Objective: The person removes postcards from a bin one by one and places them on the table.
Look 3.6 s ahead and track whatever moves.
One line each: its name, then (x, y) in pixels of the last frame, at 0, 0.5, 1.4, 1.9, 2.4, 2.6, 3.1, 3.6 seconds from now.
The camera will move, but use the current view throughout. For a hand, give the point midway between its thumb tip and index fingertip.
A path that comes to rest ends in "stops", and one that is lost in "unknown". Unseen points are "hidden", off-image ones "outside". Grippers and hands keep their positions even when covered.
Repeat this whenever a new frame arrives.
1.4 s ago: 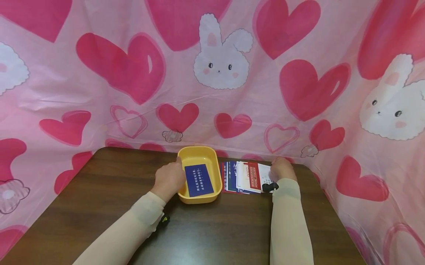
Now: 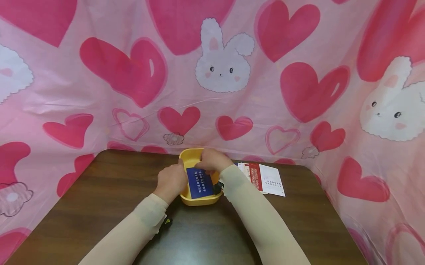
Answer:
blue postcard with white text: (200, 183) (198, 183) (203, 174) (225, 161) (248, 157) (255, 160) (272, 166) (274, 175)
right hand: (197, 168) (194, 174) (198, 161) (224, 147) (248, 143) (256, 145) (274, 152) (280, 160)

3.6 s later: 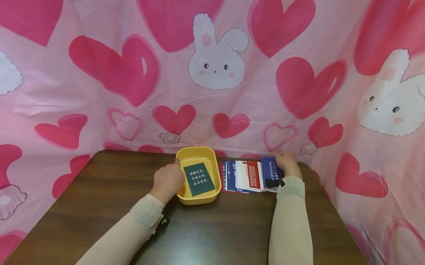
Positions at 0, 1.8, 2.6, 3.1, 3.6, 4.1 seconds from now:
right hand: (278, 157) (273, 160) (231, 146) (196, 160) (193, 172) (194, 169)

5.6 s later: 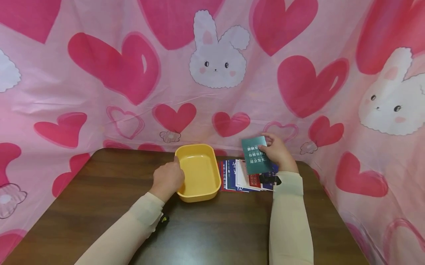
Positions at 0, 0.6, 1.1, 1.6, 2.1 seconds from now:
green postcard with white text: (256, 155) (278, 168) (275, 174) (272, 176) (271, 175)
right hand: (260, 140) (283, 156) (280, 165) (277, 168) (277, 168)

